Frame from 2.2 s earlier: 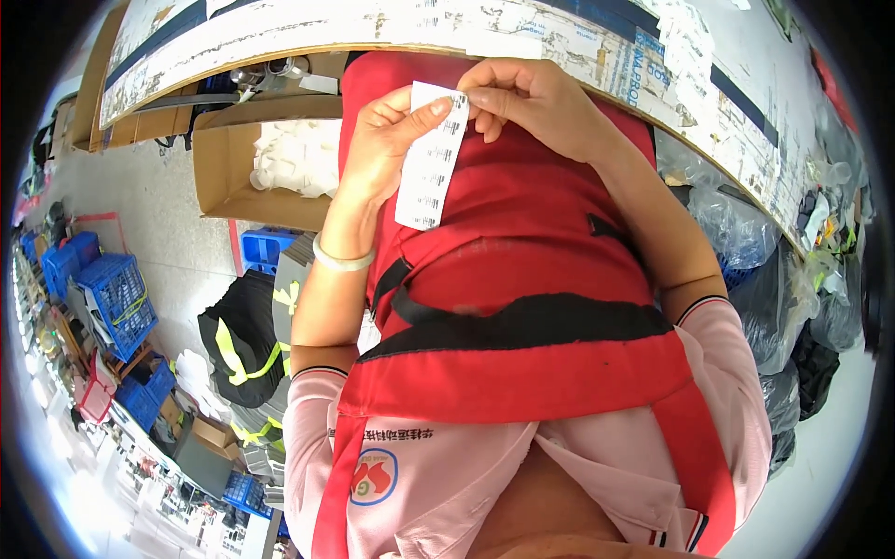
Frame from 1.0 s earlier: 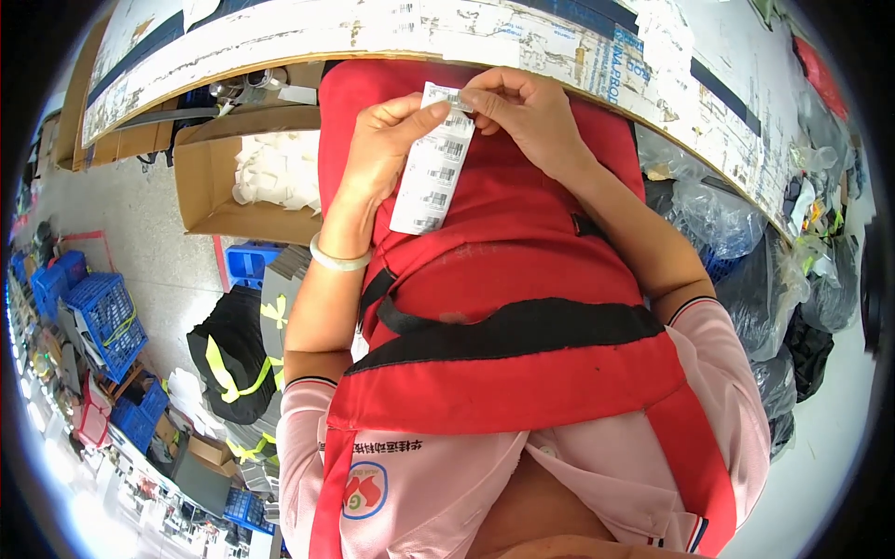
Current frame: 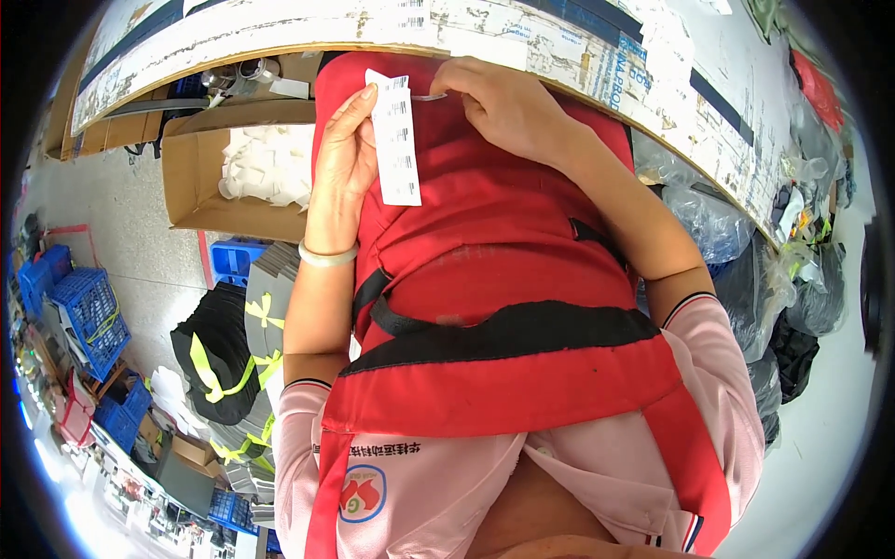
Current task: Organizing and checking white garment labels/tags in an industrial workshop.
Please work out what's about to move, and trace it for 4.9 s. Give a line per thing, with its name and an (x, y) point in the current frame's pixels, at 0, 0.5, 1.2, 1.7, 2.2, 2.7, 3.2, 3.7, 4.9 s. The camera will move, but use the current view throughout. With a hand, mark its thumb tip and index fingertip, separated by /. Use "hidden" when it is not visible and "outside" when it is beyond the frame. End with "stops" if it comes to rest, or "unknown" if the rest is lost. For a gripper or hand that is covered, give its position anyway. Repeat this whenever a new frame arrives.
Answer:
white label backing strip: (396, 140) (400, 140) (406, 142) (407, 142) (407, 141) (406, 141) (409, 144) (421, 150) (409, 153)
white barcode label: (431, 96) (486, 67) (475, 40) (474, 40) (471, 40) (470, 39) (467, 40) (471, 72) (629, 66)
white barcode label: (392, 87) (396, 87) (405, 90) (408, 89) (408, 89) (407, 89) (412, 92) (429, 97) (411, 90)
white barcode label: (393, 109) (397, 110) (406, 113) (407, 113) (406, 112) (405, 112) (410, 116) (425, 123) (413, 126)
white barcode label: (396, 136) (400, 136) (406, 139) (407, 139) (407, 138) (406, 138) (410, 141) (421, 151) (409, 157)
white barcode label: (399, 164) (401, 163) (407, 166) (407, 165) (406, 165) (407, 165) (409, 167) (420, 179) (407, 188)
white barcode label: (401, 191) (403, 191) (408, 192) (408, 192) (408, 191) (406, 191) (408, 194) (420, 205) (405, 216)
left hand: (364, 92)/(378, 87) (369, 93)/(382, 90) (378, 95)/(391, 91) (379, 95)/(393, 88) (380, 95)/(394, 88) (378, 94)/(394, 88) (385, 95)/(397, 91) (410, 95)/(422, 79) (403, 107)/(403, 74)
right hand: (476, 99)/(445, 90) (502, 71)/(496, 69) (504, 36)/(505, 47) (502, 38)/(502, 47) (501, 38)/(502, 48) (498, 38)/(501, 49) (495, 39)/(498, 49) (495, 64)/(490, 71) (648, 77)/(647, 69)

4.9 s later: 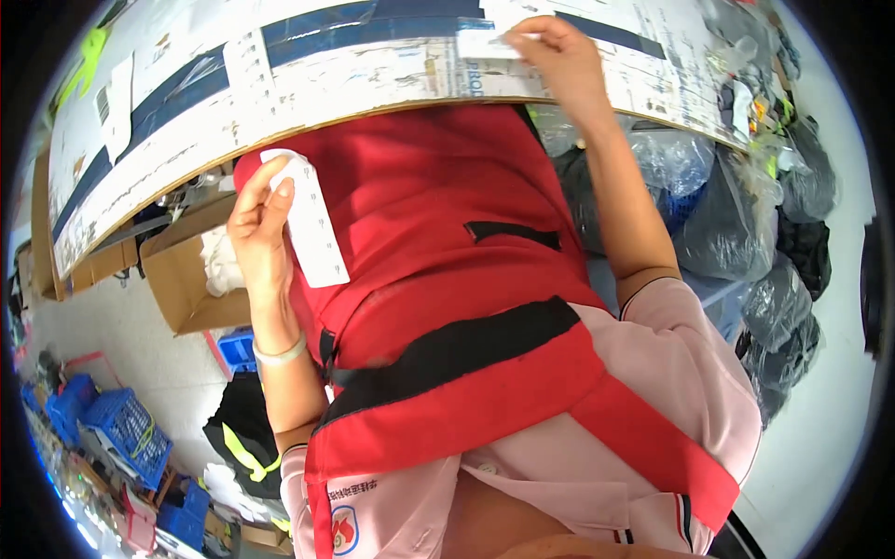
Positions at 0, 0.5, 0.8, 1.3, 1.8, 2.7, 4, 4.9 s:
white label backing strip: (312, 219) (336, 207) (333, 221) (326, 214) (325, 216) (327, 219) (321, 230) (324, 226)
white barcode label: (294, 166) (330, 158) (323, 173) (345, 97) (340, 97) (338, 96) (361, 109) (494, 51)
white barcode label: (306, 196) (336, 187) (329, 199) (320, 200) stops
white barcode label: (313, 222) (339, 213) (334, 223) (328, 220) (328, 221) stops
white barcode label: (320, 249) (342, 238) (340, 247) (336, 242) (335, 242) (336, 242) (330, 255) (335, 251)
white barcode label: (327, 273) (345, 265) (348, 272) (345, 264) (344, 265) (345, 264) (338, 280) (344, 276)
left hand: (291, 184)/(283, 156) (326, 172)/(304, 134) (317, 172)/(311, 146) (298, 163)/(300, 149) (299, 165)/(301, 150) (296, 164)/(301, 151) (298, 185)/(310, 169) (295, 186)/(305, 165)
right hand: (508, 46)/(507, 38) (359, 155)/(355, 150) (343, 185)/(345, 179) (363, 79)/(367, 85) (359, 81)/(367, 89) (359, 83)/(365, 89) (381, 97)/(382, 103) (509, 55)/(509, 49)

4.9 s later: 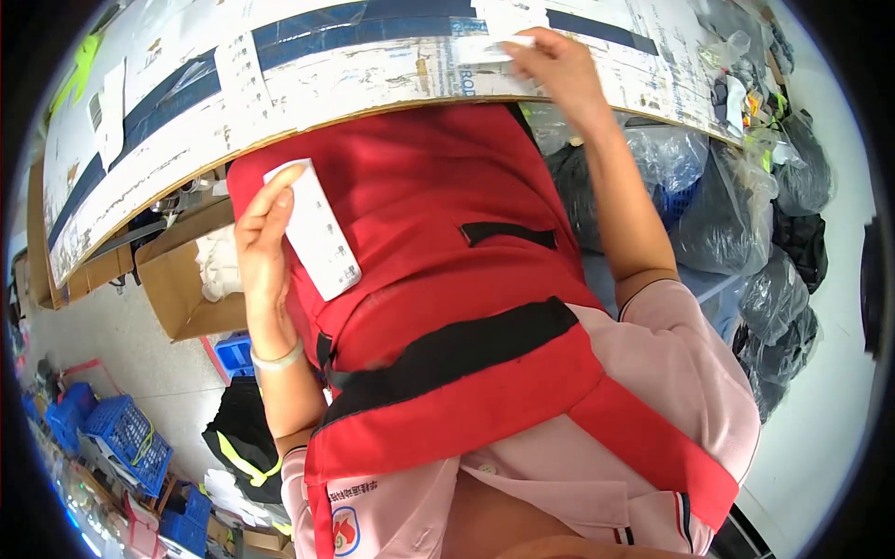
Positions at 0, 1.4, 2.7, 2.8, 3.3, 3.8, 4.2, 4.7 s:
white label backing strip: (316, 231) (350, 220) (333, 232) (333, 231) (332, 231) (333, 229) (333, 228) (321, 226)
white barcode label: (310, 208) (330, 191) (324, 102) (325, 101) (324, 101) (323, 101) (322, 106) (324, 167)
white barcode label: (319, 232) (346, 206) (329, 222) (329, 222) (329, 221) (330, 220) (331, 219) (324, 232)
white barcode label: (329, 256) (357, 228) (337, 243) (337, 243) (337, 243) (339, 242) (340, 241) (335, 252)
white barcode label: (338, 281) (368, 251) (346, 267) stops
left hand: (287, 191)/(296, 170) (339, 188)/(343, 187) (301, 173)/(327, 181) stops
right hand: (498, 54)/(498, 48) (342, 169)/(341, 166) (344, 86)/(354, 93) (343, 86)/(353, 93) (343, 85)/(352, 93) (342, 87)/(352, 94) (339, 90)/(349, 97) (341, 147)/(338, 145)

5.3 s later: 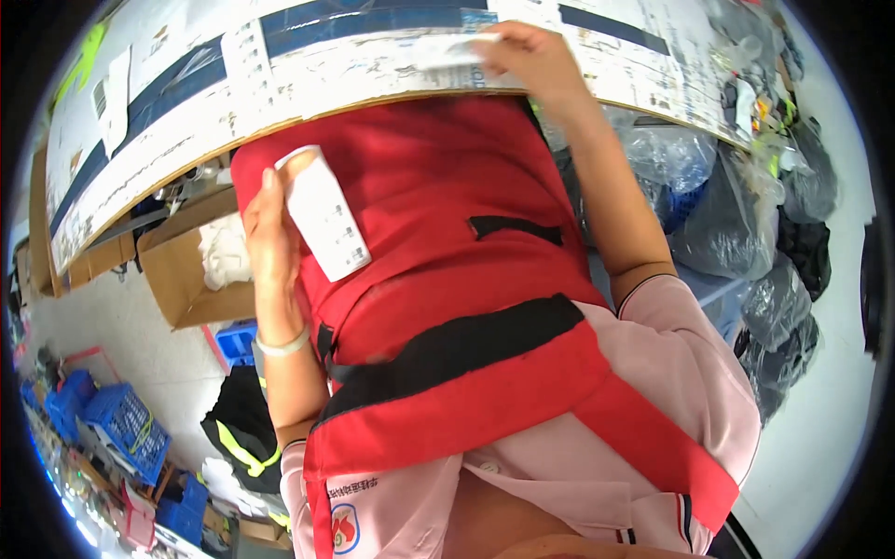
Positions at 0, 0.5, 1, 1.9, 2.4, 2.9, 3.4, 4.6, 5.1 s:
white label backing strip: (322, 211) (322, 198) (323, 187) (335, 198) (336, 199) (336, 199) (335, 198) (324, 196) (326, 202)
white barcode label: (324, 214) (327, 204) (327, 173) (333, 87) (330, 87) (331, 88) (325, 91) (346, 152) (527, 31)
white barcode label: (334, 236) (337, 226) (342, 195) (347, 208) (348, 209) (348, 208) (348, 207) (344, 221) (339, 218)
white barcode label: (345, 261) (347, 250) (354, 215) (361, 230) (361, 231) (361, 230) (362, 229) (359, 234) (351, 240)
left hand: (281, 174)/(306, 160) (305, 174)/(307, 151) (322, 182)/(326, 166) (303, 165)/(331, 173) (307, 167)/(332, 173) unknown
right hand: (476, 55)/(472, 51) (359, 202)/(362, 204) (348, 179)/(350, 183) (353, 72)/(359, 81) (352, 76)/(359, 83) (351, 76)/(358, 83) (344, 79)/(353, 86) (385, 104)/(375, 88) (539, 36)/(539, 29)

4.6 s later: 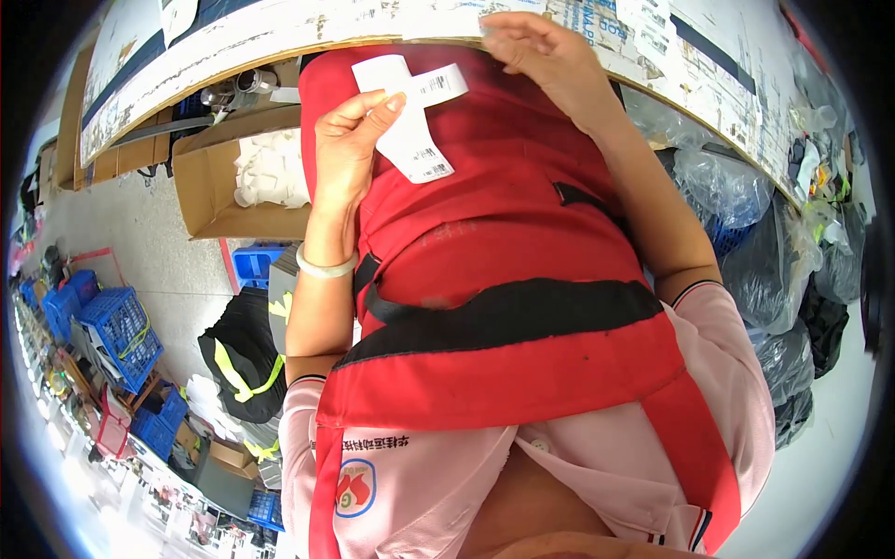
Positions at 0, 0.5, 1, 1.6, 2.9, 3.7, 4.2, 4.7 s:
white barcode label: (436, 85) (635, 25) hidden hidden hidden hidden hidden hidden
white barcode label: (417, 154) (413, 149) (414, 135) (409, 127) (430, 24) (429, 25) (427, 24) (419, 66)
white barcode label: (429, 170) (420, 174) (426, 157) (423, 145) (415, 163) (416, 165) (414, 165) (414, 156)
left hand: (398, 103)/(401, 93) (374, 111)/(395, 95) (394, 103)/(405, 89) (425, 129)/(424, 136) (392, 102)/(410, 111) (393, 103)/(409, 111) (394, 102)/(410, 110) (390, 98)/(403, 97)
right hand: (491, 48)/(480, 32) (645, 33)/(645, 27) (442, 138)/(442, 135) (435, 96)/(432, 103) (459, 13)/(463, 23) (456, 13)/(460, 23) (451, 17)/(457, 23) (446, 48)/(442, 54)

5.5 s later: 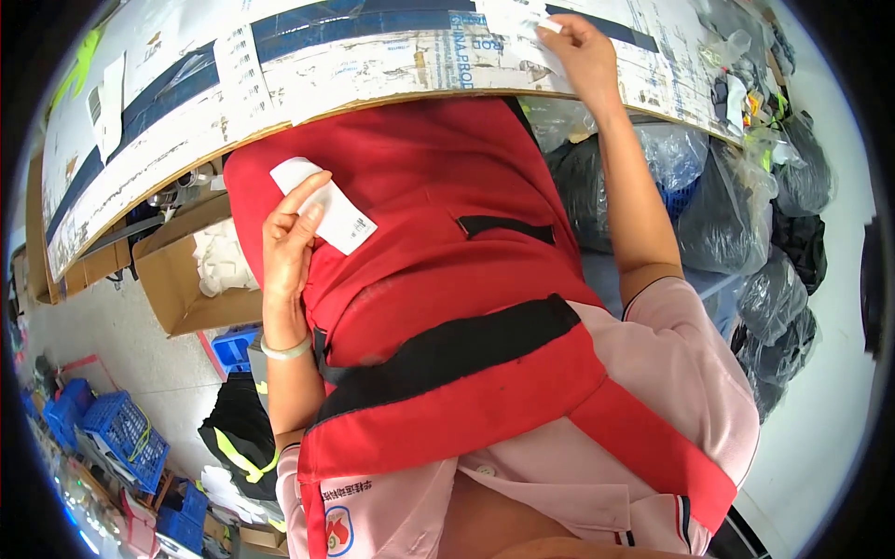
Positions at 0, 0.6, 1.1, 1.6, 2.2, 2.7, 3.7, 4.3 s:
white label backing strip: (326, 205) (316, 193) (301, 180) stops
white barcode label: (352, 233) (346, 211) (324, 190) (331, 115) (320, 98) (317, 98) (318, 108) (335, 160)
left hand: (321, 200)/(327, 178) (322, 193)/(322, 179) (332, 196)/(339, 188) (279, 178)/(317, 182) (294, 177)/(316, 179) (297, 178)/(314, 178) (295, 178)/(312, 177) (314, 188)/(321, 182)
right hand: (539, 30)/(543, 25) (362, 181)/(365, 171) (347, 176)/(350, 179) (343, 103)/(343, 105) (336, 79)/(346, 87) (333, 80)/(343, 88) (332, 89)/(338, 94) (347, 136)/(339, 127)

